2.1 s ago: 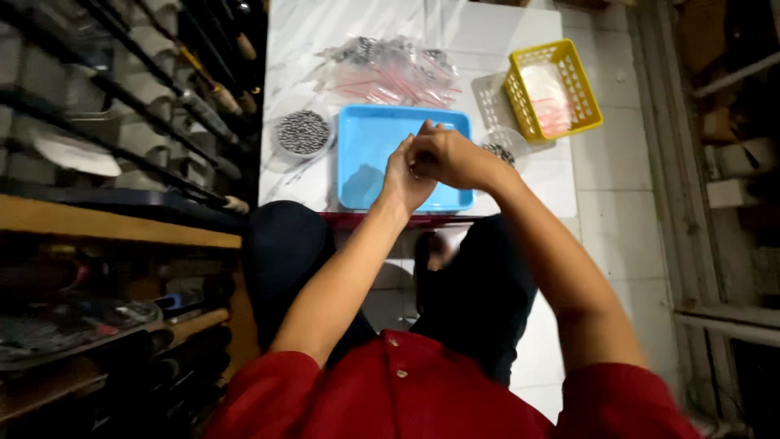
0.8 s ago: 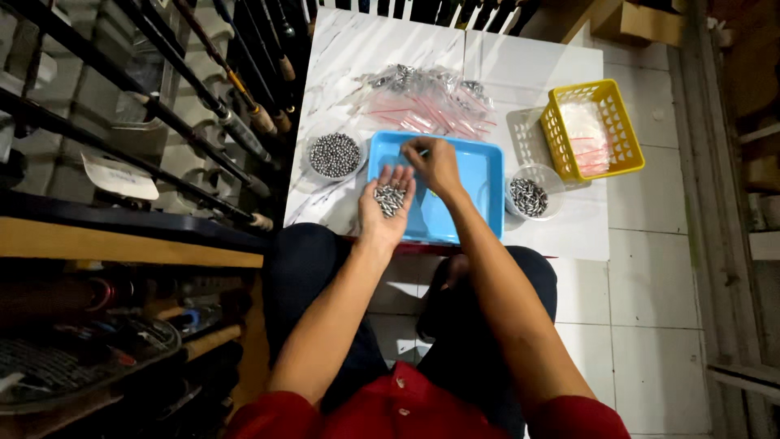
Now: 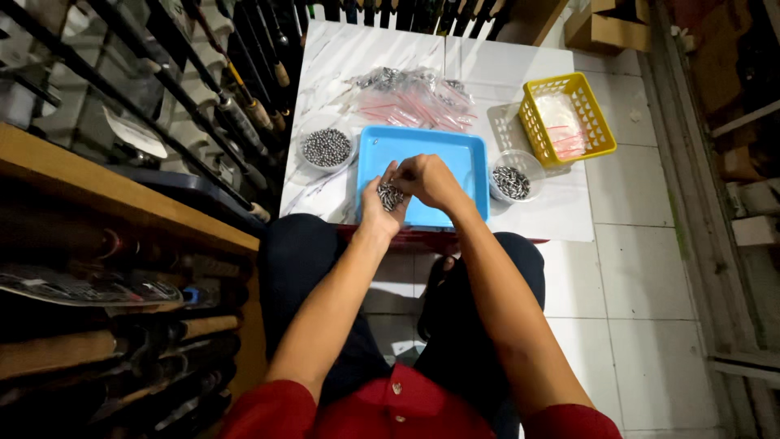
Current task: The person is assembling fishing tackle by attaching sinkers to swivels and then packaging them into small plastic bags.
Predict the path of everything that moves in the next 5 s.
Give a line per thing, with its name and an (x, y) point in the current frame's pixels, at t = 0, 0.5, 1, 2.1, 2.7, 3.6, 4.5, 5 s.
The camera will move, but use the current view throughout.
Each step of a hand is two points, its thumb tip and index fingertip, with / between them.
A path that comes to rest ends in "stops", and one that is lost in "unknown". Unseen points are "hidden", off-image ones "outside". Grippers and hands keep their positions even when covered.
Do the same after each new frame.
right hand: (397, 186)/(397, 181) (388, 139)/(388, 129) (395, 146)/(390, 138) (402, 145)/(398, 135) (392, 144)/(394, 133) (387, 162)/(387, 158) (393, 179)/(389, 171) (398, 158)/(399, 151)

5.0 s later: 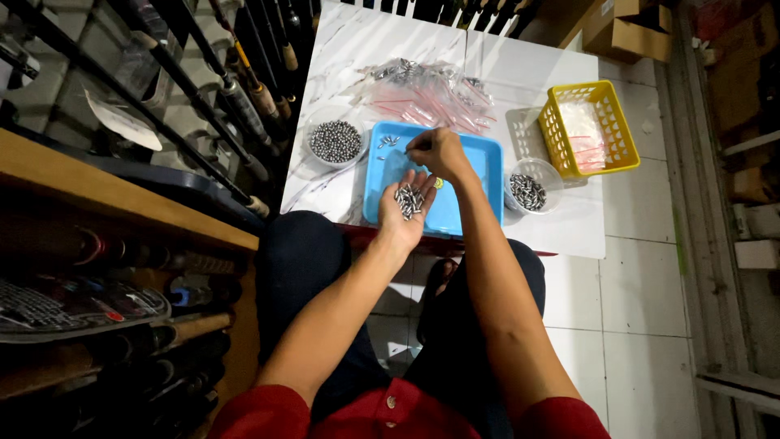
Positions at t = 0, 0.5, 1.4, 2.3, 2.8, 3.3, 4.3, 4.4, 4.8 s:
right hand: (407, 156)/(408, 149) (407, 152)/(405, 145) (397, 172)/(382, 167) (436, 161)/(429, 154) (414, 210)/(409, 190) (414, 195)/(412, 184) (445, 140)/(448, 127) (444, 141)/(448, 127) (449, 134)/(448, 124)

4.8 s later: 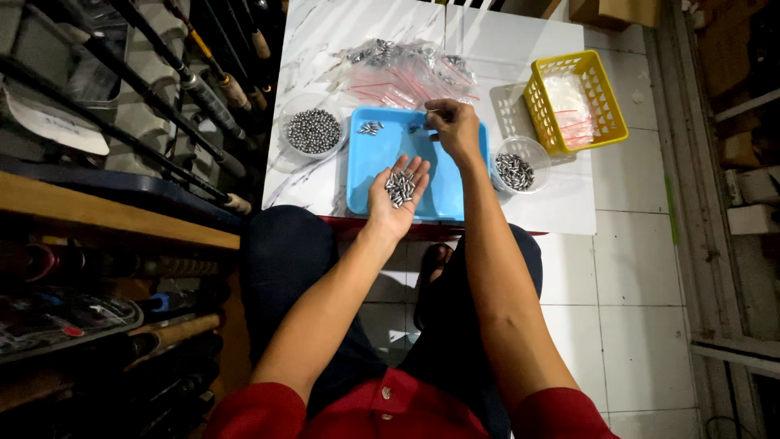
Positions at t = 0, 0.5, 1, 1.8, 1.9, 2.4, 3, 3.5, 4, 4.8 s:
handful of silver oblong sinkers: (400, 188) (387, 182) (383, 186) (391, 183) (392, 183) (393, 184) (392, 184) (388, 184) (380, 185) (390, 181)
left hand: (390, 167)/(406, 156) (379, 156)/(389, 158) (375, 155)/(385, 159) (381, 165)/(395, 153) (381, 165)/(396, 153) (381, 167)/(397, 154) (381, 166)/(395, 154) (374, 164)/(389, 152) (374, 153)/(385, 149) (378, 163)/(392, 150)
right hand: (429, 114)/(428, 104) (391, 193)/(385, 173) (390, 179)/(397, 177) (421, 135)/(422, 127) (417, 131)/(418, 120) (435, 120)/(430, 112) (420, 130)/(412, 126) (400, 141)/(395, 134) (385, 183)/(390, 171) (423, 131)/(419, 118)

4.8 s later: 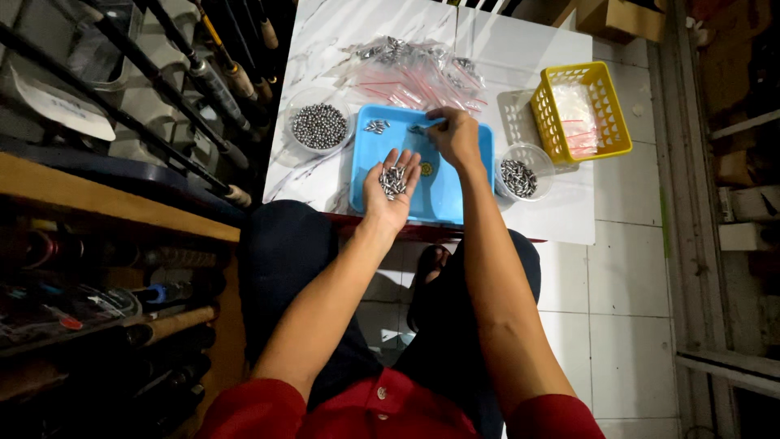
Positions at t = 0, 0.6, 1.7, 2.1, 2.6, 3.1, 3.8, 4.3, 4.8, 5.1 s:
right hand: (428, 132)/(425, 119) (393, 180)/(388, 164) (427, 134)/(424, 123) (420, 119)/(417, 114) (388, 187)/(390, 177) (418, 135)/(416, 129) (490, 130)/(488, 116) (393, 186)/(392, 172) (396, 182)/(399, 169) (397, 179)/(399, 170)

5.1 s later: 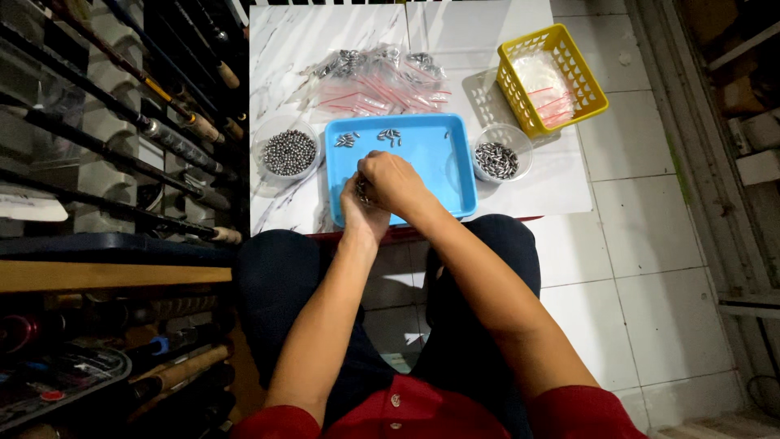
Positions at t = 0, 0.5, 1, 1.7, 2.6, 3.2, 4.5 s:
left hand: (358, 168)/(365, 170) (357, 170)/(367, 166) (361, 175)/(372, 161) (364, 175)/(373, 160) (353, 162)/(366, 153) (359, 165)/(369, 158) (349, 160)/(364, 153)
right hand: (371, 188)/(371, 179) (380, 178)/(376, 173) (451, 136)/(447, 127) (460, 126)/(450, 115) (377, 198)/(365, 177) (380, 175)/(379, 168) (371, 196)/(362, 176)

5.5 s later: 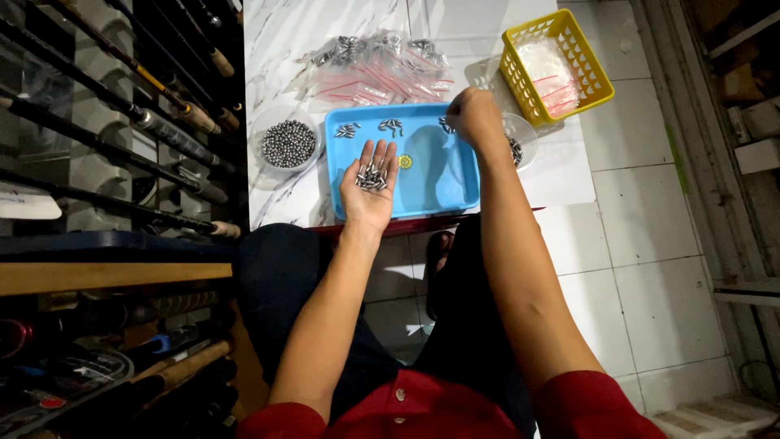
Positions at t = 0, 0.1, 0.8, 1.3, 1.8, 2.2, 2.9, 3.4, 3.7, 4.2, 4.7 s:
handful of silver oblong sinkers: (372, 178) (372, 177) (365, 177) (373, 176) (374, 179) (366, 176) (304, 161) (350, 166) (356, 172) (305, 157) (298, 155)
left hand: (359, 159)/(372, 141) (359, 158)/(372, 142) (357, 141)/(368, 142) (359, 153)/(369, 144) (361, 159)/(374, 144) (349, 155)/(362, 137) (282, 142)/(291, 121) (341, 139)/(358, 116) (345, 135)/(361, 119) (282, 138)/(292, 115) (274, 140)/(283, 115)
right hand: (447, 117)/(446, 110) (444, 115)/(443, 107) (368, 180)/(375, 171) (393, 153)/(389, 143) (448, 121)/(451, 113) (455, 112)/(451, 105) (352, 171)/(342, 168) (350, 177)/(339, 152) (362, 167)/(360, 157) (365, 163)/(360, 159) (357, 179)/(340, 175)

